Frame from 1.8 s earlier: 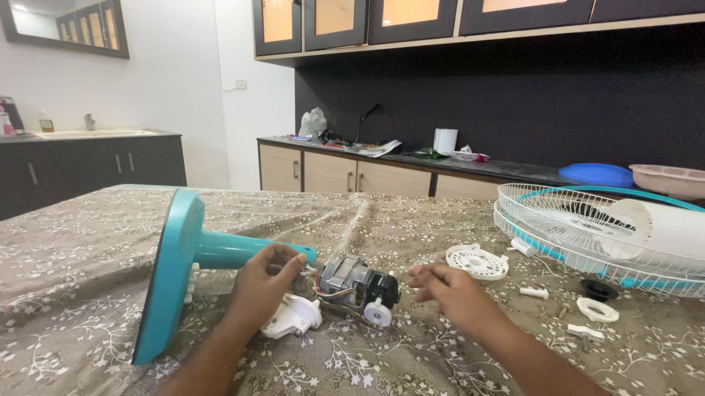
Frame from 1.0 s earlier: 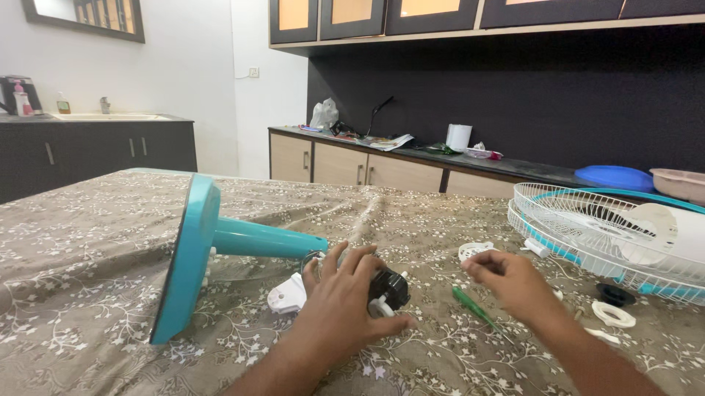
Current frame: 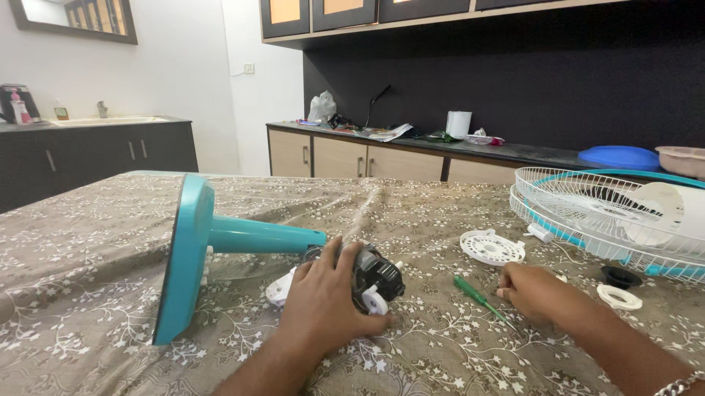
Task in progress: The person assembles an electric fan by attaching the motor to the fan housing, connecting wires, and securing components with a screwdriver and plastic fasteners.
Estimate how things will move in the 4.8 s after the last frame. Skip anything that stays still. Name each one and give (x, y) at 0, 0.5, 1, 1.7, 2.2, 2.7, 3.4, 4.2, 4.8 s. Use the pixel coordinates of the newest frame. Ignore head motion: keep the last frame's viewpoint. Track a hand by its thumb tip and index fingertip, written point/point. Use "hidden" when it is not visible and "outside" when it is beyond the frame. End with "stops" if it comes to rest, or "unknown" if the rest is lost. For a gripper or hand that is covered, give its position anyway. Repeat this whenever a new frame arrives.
fan motor with black gearbox: (370, 277) (368, 277) (368, 277) (370, 277) (353, 264) (357, 268) (355, 267) (359, 253) (359, 251)
green-handled screwdriver: (480, 300) (480, 300) (480, 300) hidden hidden hidden hidden (467, 288) (391, 206)
small metal screw: hidden (497, 286) (460, 279) (386, 264) (353, 247) (351, 254) hidden hidden hidden
left hand: (389, 328)/(350, 242) (383, 328)/(352, 243) (378, 336)/(355, 243) (376, 328)/(368, 244) (366, 302)/(334, 230) (370, 301)/(340, 221) (366, 301)/(335, 221) (374, 284)/(350, 224) (375, 281)/(347, 222)
right hand: (503, 294)/(511, 292) (499, 290)/(507, 292) (500, 286)/(517, 294) (393, 260)/(390, 257) (358, 253)/(360, 233) (358, 261)/(353, 248) (347, 255)/(361, 230) (469, 301)/(480, 300) (384, 214)/(392, 199)

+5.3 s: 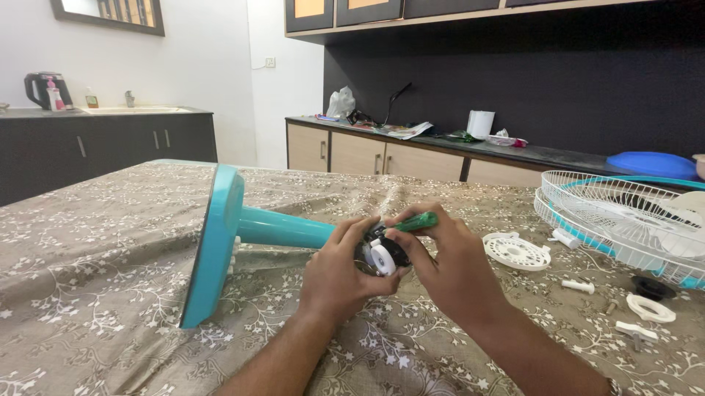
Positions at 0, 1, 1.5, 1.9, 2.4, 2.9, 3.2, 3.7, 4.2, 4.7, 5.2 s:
green-handled screwdriver: (410, 224) (395, 209) (393, 221) (393, 218) (395, 220) (388, 220) (388, 222) (381, 228) (385, 219) (391, 219) (384, 223)
left hand: (405, 279)/(371, 219) (405, 276)/(371, 219) (404, 275)/(373, 215) (404, 273)/(370, 219) (403, 274)/(370, 218) (403, 276)/(368, 221) (400, 276)/(370, 215) (391, 273)/(368, 216) (401, 276)/(370, 220) stops
right hand: (394, 238)/(405, 222) (389, 220)/(384, 182) (389, 232)/(387, 201) (388, 230)/(382, 194) (385, 223)/(379, 187) (394, 221)/(378, 183) (376, 224)/(366, 198) (390, 235)/(376, 206) (392, 221)/(383, 196) (380, 221)/(377, 188) (392, 225)/(381, 194)

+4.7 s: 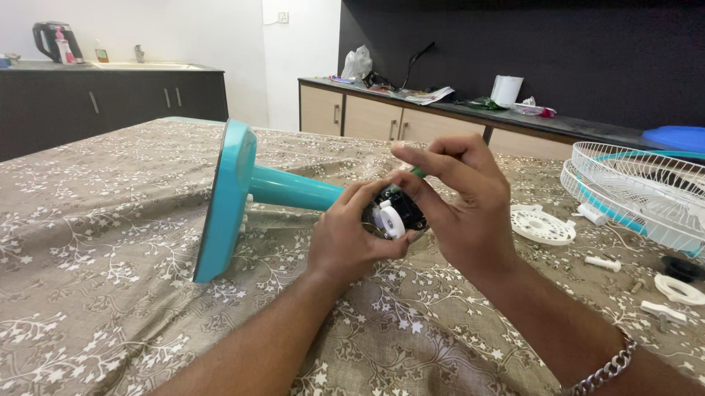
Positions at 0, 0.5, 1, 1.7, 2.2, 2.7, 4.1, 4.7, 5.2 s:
fan motor with black gearbox: (394, 212) (395, 212) (397, 212) (398, 213) (403, 216) (407, 216) (425, 234) stops
green-handled screwdriver: (412, 176) (404, 179) (405, 173) (408, 176) (414, 171) (420, 169) (482, 239) (508, 269) (508, 269)
round white perforated motor cover: (542, 225) (542, 225) (542, 225) (542, 225) (542, 225) (542, 225) (542, 225) (545, 219) (547, 136)
left hand: (415, 240)/(385, 178) (419, 241)/(386, 182) (419, 241)/(386, 180) (418, 243)/(389, 178) (421, 247)/(389, 184) (420, 248)/(396, 182) (425, 275)/(425, 199) (432, 287)/(422, 207) (429, 288)/(422, 209)
right hand: (399, 178)/(399, 142) (413, 181)/(404, 145) (402, 184)/(398, 143) (415, 176)/(401, 141) (404, 180)/(400, 141) (420, 181)/(419, 145) (471, 254)/(460, 233) (560, 249)/(555, 234) (565, 165)/(566, 164)

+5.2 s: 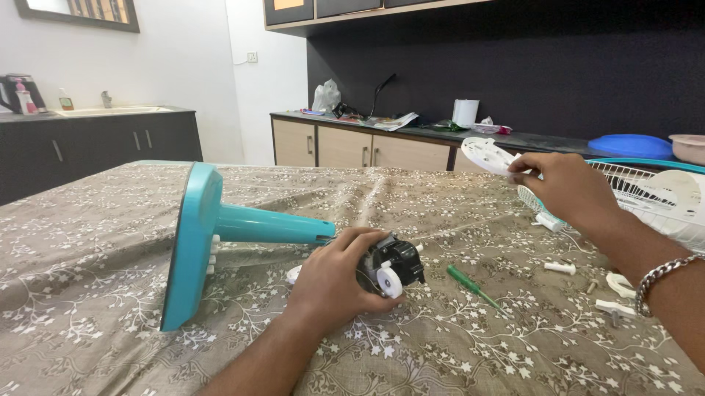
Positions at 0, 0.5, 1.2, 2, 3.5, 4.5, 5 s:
fan motor with black gearbox: (390, 263) (400, 276) (394, 273) (394, 272) (394, 272) (394, 272) (386, 276)
round white perforated motor cover: (491, 157) (477, 227) stops
left hand: (396, 312)/(384, 234) (412, 341)/(396, 246) (381, 252)/(370, 236) (359, 230)/(352, 230) (320, 212)/(329, 228) (290, 220)/(285, 235) (262, 212)/(267, 233)
right hand: (513, 181)/(515, 180) (499, 248)/(492, 244) (512, 256)/(515, 250) (576, 253)/(576, 248) (580, 254)/(572, 255) (511, 223)/(517, 223) (353, 273)/(389, 227)

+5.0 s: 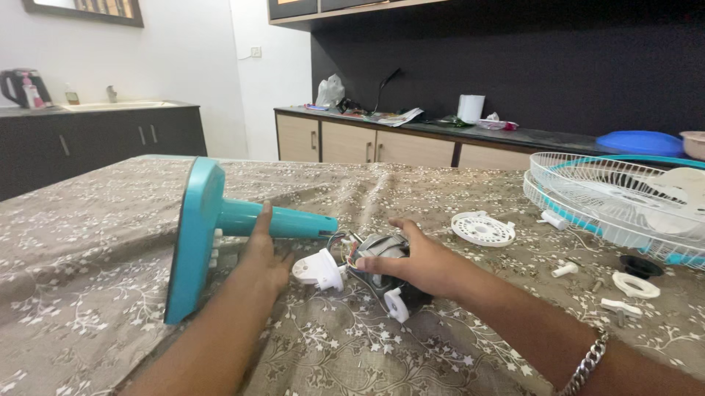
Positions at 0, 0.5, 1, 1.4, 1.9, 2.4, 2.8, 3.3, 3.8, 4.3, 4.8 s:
teal fan base with stand: (218, 231) (197, 218) (150, 215) (156, 210) (143, 224) (147, 207) (152, 211) (146, 217) (151, 237) (159, 229) (159, 231)
fan motor with black gearbox: (391, 270) (386, 262) (417, 241) (426, 238) (429, 244) (439, 270) (436, 284) stops
left hand: (268, 203)/(273, 225) (257, 192)/(253, 203) (222, 181)/(230, 188) (228, 185)/(245, 186) (281, 185)/(291, 188) (287, 193)/(290, 195) (290, 197)/(295, 197) (296, 203)/(295, 205) (295, 214)/(289, 219) (300, 219)/(299, 225) (306, 224)/(303, 231)
right hand: (358, 265)/(395, 221) (372, 291)/(381, 232) (391, 257)/(421, 218) (398, 256)/(435, 212) (405, 268)/(423, 223) (414, 293)/(416, 248) (351, 278)/(366, 228) (355, 243)/(356, 228) (332, 260)/(337, 217) (354, 249)/(343, 227) (371, 269)/(368, 236)

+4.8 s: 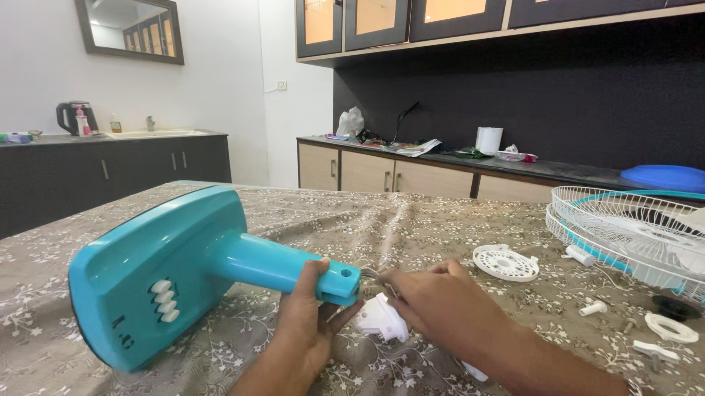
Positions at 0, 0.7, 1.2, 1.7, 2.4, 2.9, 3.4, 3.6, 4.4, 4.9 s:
teal fan base with stand: (191, 272) (193, 274) (199, 278) (214, 264) (187, 261) (162, 268) (167, 261) (170, 259) (180, 254) (212, 254)
fan motor with black gearbox: (455, 330) (455, 330) (462, 322) (463, 324) (456, 310) (453, 320) (454, 319) (454, 315) (460, 320) (450, 317)
left hand: (325, 262)/(321, 268) (330, 276)/(347, 273) (339, 288)/(357, 283) (325, 275)/(343, 281) (323, 244)/(322, 250) (308, 237)/(321, 235) (311, 237)/(328, 236) (315, 238)/(330, 234) (310, 232)/(305, 235) (313, 247)/(317, 254)
right hand: (389, 308)/(385, 274) (383, 285)/(367, 280) (441, 278)/(443, 272) (440, 301)/(452, 288) (447, 290)/(460, 272) (445, 308)/(458, 284) (445, 308)/(459, 283) (448, 307)/(461, 281) (449, 300)/(463, 282) (431, 292)/(447, 275)

